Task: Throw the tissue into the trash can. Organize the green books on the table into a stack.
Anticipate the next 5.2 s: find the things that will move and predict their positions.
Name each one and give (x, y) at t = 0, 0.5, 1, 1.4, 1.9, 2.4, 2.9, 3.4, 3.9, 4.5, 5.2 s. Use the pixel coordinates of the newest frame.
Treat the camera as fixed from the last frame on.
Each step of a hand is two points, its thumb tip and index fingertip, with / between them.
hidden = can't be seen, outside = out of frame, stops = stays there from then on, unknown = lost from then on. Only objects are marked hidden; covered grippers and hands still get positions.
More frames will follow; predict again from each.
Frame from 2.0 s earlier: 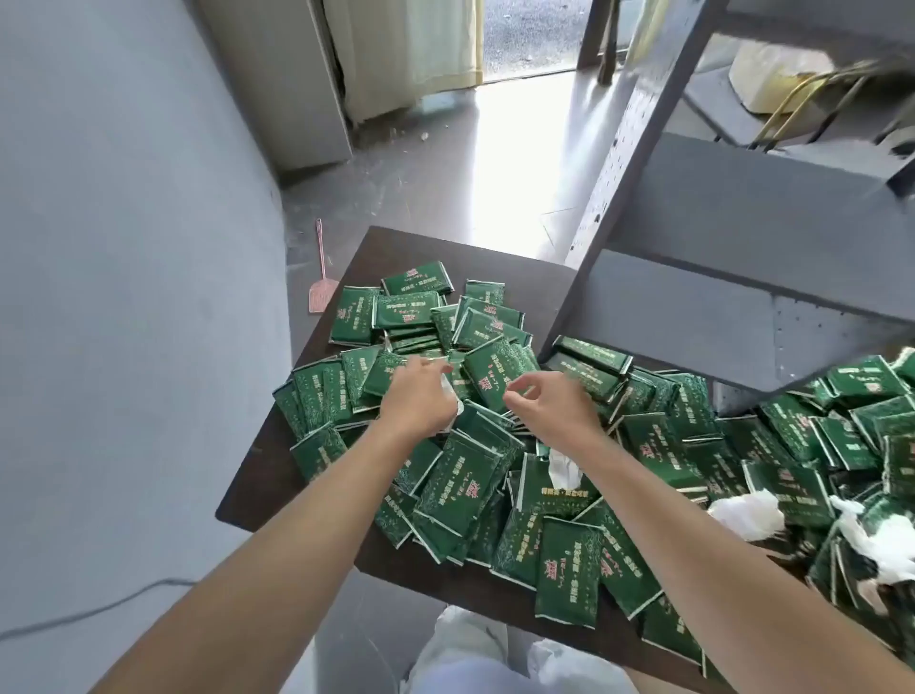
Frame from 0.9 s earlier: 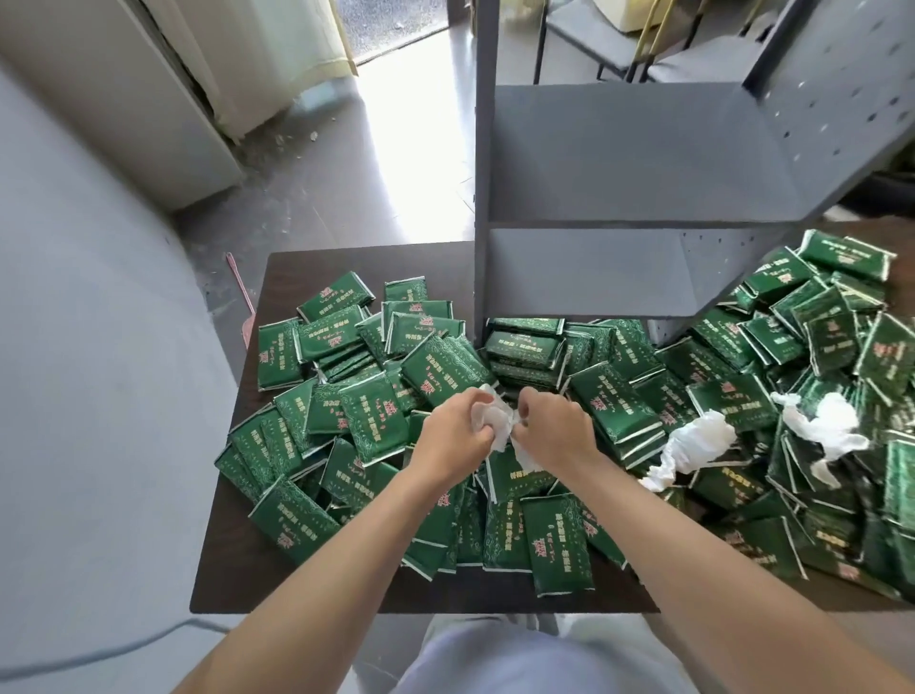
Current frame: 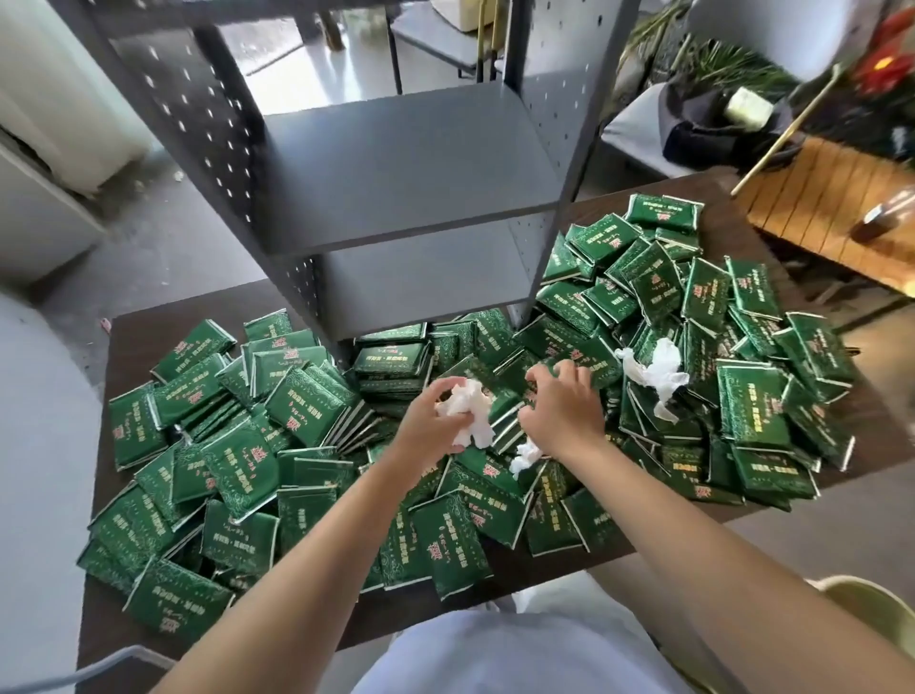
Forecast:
crumpled white tissue: (467, 409) (539, 408) (608, 385) (625, 382) (670, 350) (845, 340) outside outside outside outside hidden
crumpled white tissue: (528, 455) (546, 412) hidden hidden hidden hidden hidden hidden hidden hidden hidden
crumpled white tissue: (658, 375) (658, 375) (633, 361) (632, 355) (656, 349) hidden hidden hidden hidden hidden hidden
left hand: (471, 421)/(470, 387) (534, 418)/(521, 387) (592, 389)/(586, 383) (609, 382)/(593, 371) (651, 355)/(626, 339) (754, 341)/(779, 343) outside outside outside outside (792, 292)/(829, 281)
right hand: (538, 406)/(532, 381) (560, 388)/(544, 381) (652, 367)/(637, 351) (649, 371)/(639, 366) (657, 346)/(656, 344) (773, 346)/(786, 325) outside outside outside outside (835, 303)/(845, 305)

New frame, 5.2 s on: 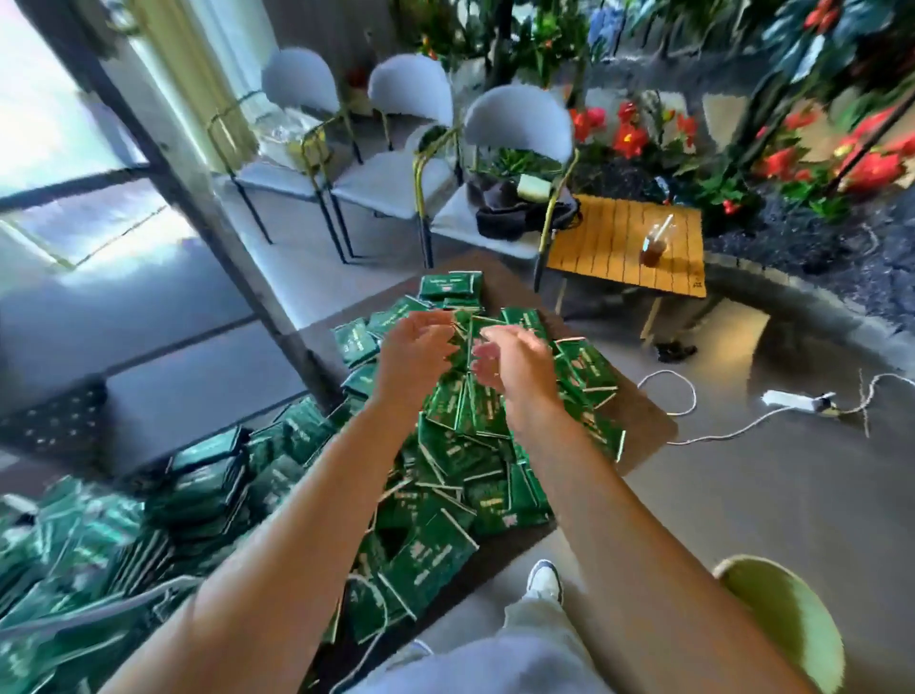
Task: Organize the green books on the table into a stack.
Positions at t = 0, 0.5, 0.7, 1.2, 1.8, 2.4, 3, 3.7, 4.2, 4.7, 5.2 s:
stack of green booklets: hidden hidden hidden hidden hidden hidden hidden (320, 560) (291, 568) (271, 593) (227, 621)
left hand: (448, 337)/(457, 324) (146, 457)/(143, 440) (130, 497)/(137, 478) (197, 517)/(188, 499) (272, 516)/(282, 488) (296, 530)/(287, 500) (291, 556)/(295, 535) (302, 561)/(311, 538) (262, 574)/(269, 558) (240, 586)/(247, 575) (212, 617)/(195, 607)
right hand: (486, 338)/(484, 338) (247, 430)/(227, 430) (221, 468)/(202, 472) (268, 478)/(255, 478) (286, 517)/(277, 501) (295, 496)/(283, 477) (293, 530)/(282, 509) (308, 542)/(297, 534) (297, 577)/(271, 568) (275, 613)/(246, 600) (247, 657)/(270, 605)

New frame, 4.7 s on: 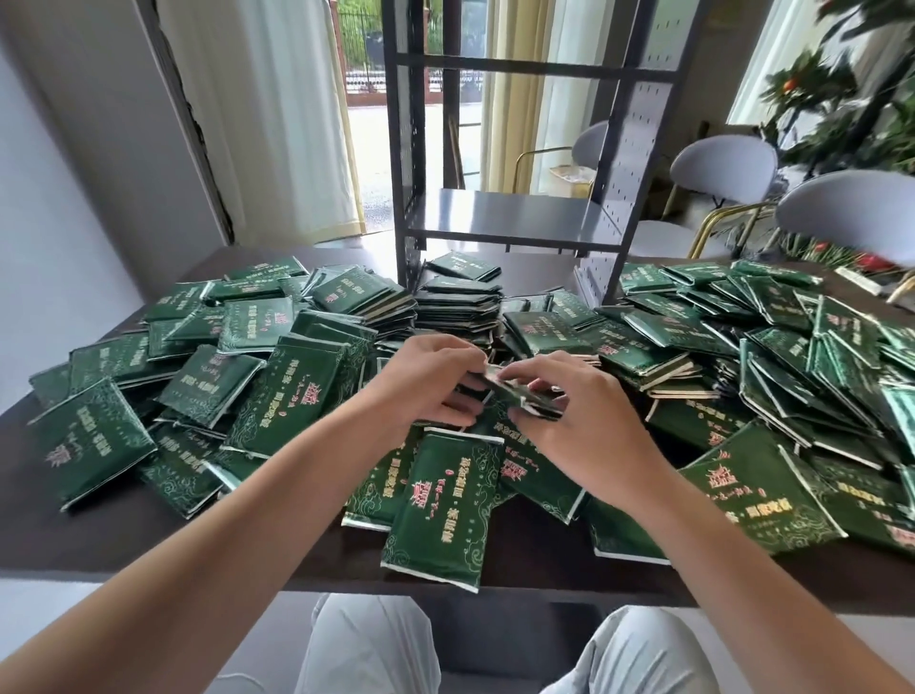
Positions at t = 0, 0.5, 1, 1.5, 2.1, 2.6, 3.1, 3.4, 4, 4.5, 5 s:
stack of green booklets: (512, 392) (449, 391) (433, 384) (451, 365) (496, 384) (478, 391) (454, 380) (445, 378) (479, 386) (467, 388) (467, 384)
green booklet: (445, 507) (445, 507) (492, 485) (528, 407) (530, 407) hidden hidden hidden hidden hidden hidden
green booklet: (536, 465) (536, 465) (536, 465) (536, 465) (536, 465) (536, 465) (538, 456) (556, 400) (490, 375) (473, 387) (469, 384)
green booklet: hidden hidden hidden hidden hidden hidden hidden (566, 474) (566, 474) (555, 468) (561, 394)
left hand: (484, 362)/(489, 363) (442, 371)/(433, 350) (429, 366)/(436, 342) (451, 345)/(414, 290) (511, 374)/(466, 303) (485, 385)/(482, 374) (473, 368)/(437, 333) (458, 356)/(421, 332) (494, 388)/(478, 351) (491, 388)/(440, 298) (468, 378)/(481, 332)
right hand: (507, 415)/(492, 371) (458, 438)/(496, 412) (483, 435)/(493, 410) (540, 353)/(560, 332) (532, 364)/(541, 345) (526, 398)/(516, 368) (526, 428)/(525, 385) (545, 383)/(547, 365) (543, 364)/(532, 379) (520, 434)/(529, 381) (557, 354)/(569, 315)

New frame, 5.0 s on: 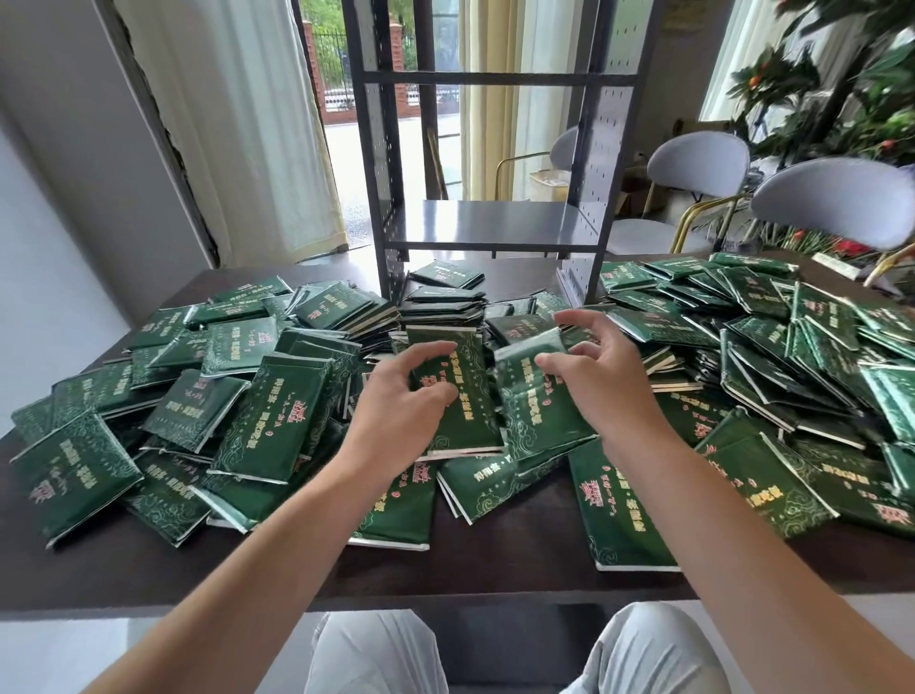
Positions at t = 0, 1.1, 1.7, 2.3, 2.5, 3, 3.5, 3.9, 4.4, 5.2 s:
stack of green booklets: (452, 392) (490, 395) (497, 412) (505, 418) (508, 417) (484, 405) (492, 395) (462, 383) (396, 366) (349, 347)
green booklet: (543, 396) (494, 401) (504, 413) (513, 418) (516, 418) hidden hidden hidden hidden hidden
green booklet: (618, 508) (618, 508) (630, 526) (625, 508) (604, 479) (535, 406) (514, 405) (483, 382) (405, 352) (353, 339)
green booklet: hidden hidden hidden hidden hidden hidden hidden hidden (419, 436) (418, 399)
left hand: (452, 386)/(463, 339) (481, 427)/(485, 372) (509, 417)/(491, 383) (514, 417)/(497, 386) (523, 419)/(497, 386) (508, 419)/(488, 378) (485, 438)/(477, 367) (477, 404)/(456, 348) (410, 360)/(371, 317) (369, 337)/(317, 324)
right hand: (539, 356)/(548, 317) (527, 394)/(504, 335) (565, 430)/(580, 405) (588, 416)/(566, 361) (575, 389)/(553, 339) (535, 346)/(518, 317) (528, 410)/(515, 311) (508, 379)/(518, 325) (466, 421)/(448, 376) (481, 387)/(456, 368)

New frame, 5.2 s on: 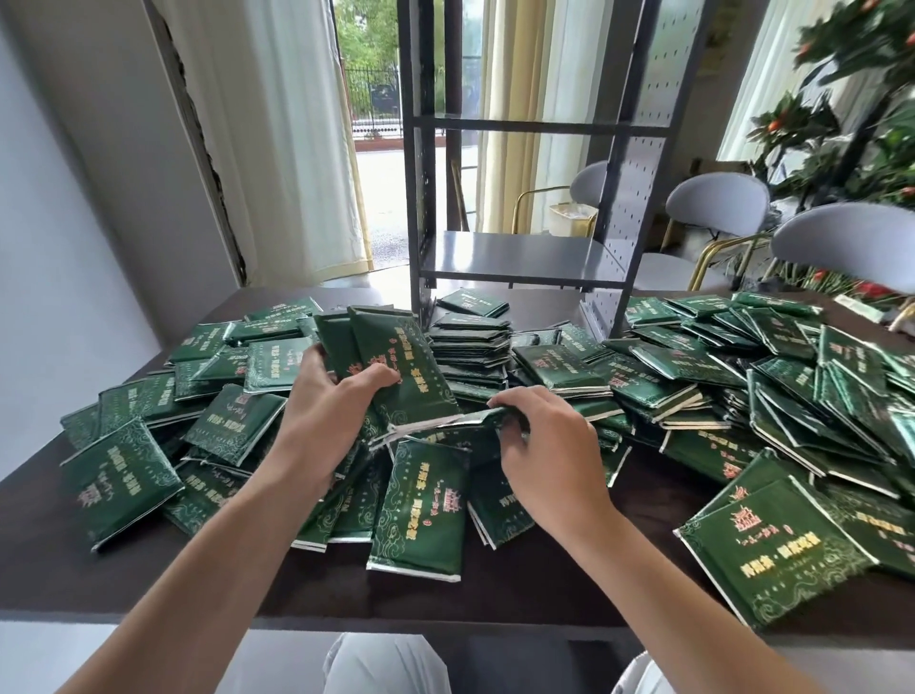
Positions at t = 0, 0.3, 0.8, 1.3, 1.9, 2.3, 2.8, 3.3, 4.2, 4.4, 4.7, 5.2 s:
stack of green booklets: (389, 372) (399, 371) (436, 391) (502, 403) (539, 415) (501, 413) (468, 417) (377, 396) (374, 401) (411, 406) (450, 413) (473, 422)
green booklet: (450, 425) (492, 409) (507, 377) (541, 405) (542, 436) (502, 416) (469, 413) (380, 389) (379, 394) (417, 396) (453, 404) hidden
green booklet: (420, 509) (420, 509) (420, 509) (420, 509) (420, 509) (420, 509) (420, 509) (419, 520) (471, 484) (504, 440) (535, 405) (524, 396)
left hand: (410, 364)/(358, 348) (426, 359)/(372, 354) (459, 378)/(391, 327) (511, 446)/(503, 372) (528, 486)/(542, 382) (493, 453)/(490, 380) (463, 433)/(459, 390) (378, 409)/(357, 368) (395, 403)/(349, 358) (416, 407)/(392, 373) (454, 412)/(431, 388) (471, 412)/(477, 407)
right hand: (512, 416)/(488, 396) (515, 408)/(509, 380) (549, 394)/(525, 370) (545, 418)/(573, 326) (556, 468)/(571, 342) (509, 429)/(547, 332) (468, 432)/(493, 377) (431, 455)/(424, 429) (462, 456)/(460, 406) (512, 421)/(507, 377) (553, 395)/(556, 365) (545, 409)/(551, 385)

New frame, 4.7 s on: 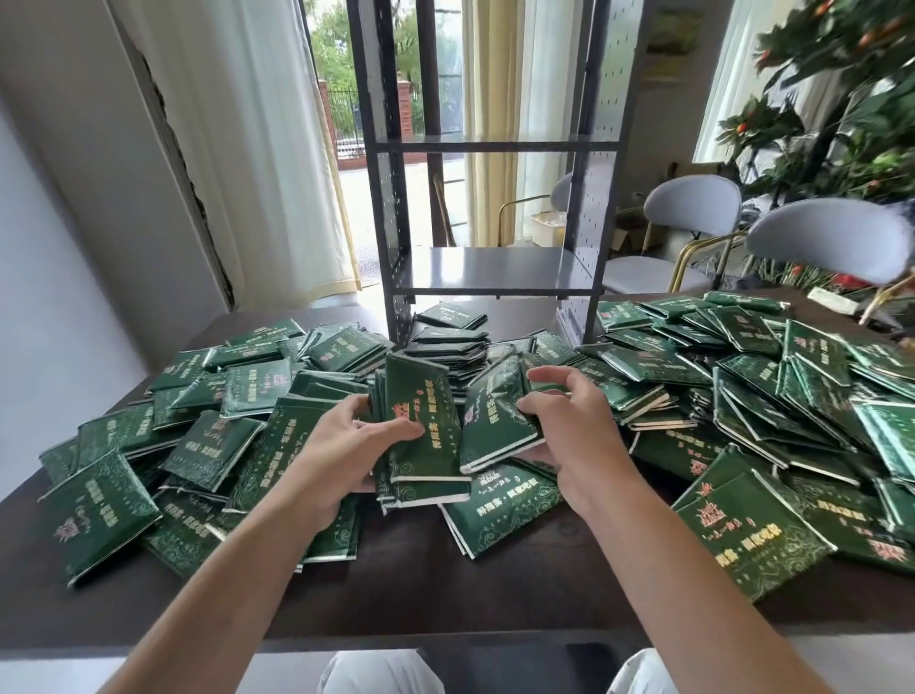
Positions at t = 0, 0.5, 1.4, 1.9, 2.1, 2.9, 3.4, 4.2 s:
stack of green booklets: (420, 426) (444, 434) (476, 443) (420, 426) (407, 428) (390, 427) (381, 436) (394, 456)
green booklet: (497, 415) (487, 407) (484, 453) (429, 420) (412, 424) (394, 423) (384, 433) hidden
green booklet: (500, 508) (500, 508) (500, 508) (500, 508) (467, 517) (458, 508) (463, 501) (439, 468)
left hand: (424, 426)/(402, 403) (442, 424)/(449, 419) (474, 476)/(466, 396) (434, 442)/(408, 394) (425, 446)/(395, 399) (402, 439)/(378, 400) (393, 447)/(370, 410) (423, 438)/(391, 424)
right hand: (520, 403)/(521, 374) (514, 417)/(518, 394) (497, 465)/(482, 378) (485, 476)/(464, 437) (481, 521)/(454, 477) (476, 521)/(444, 465) (471, 518)/(439, 465) (440, 423)/(434, 420)

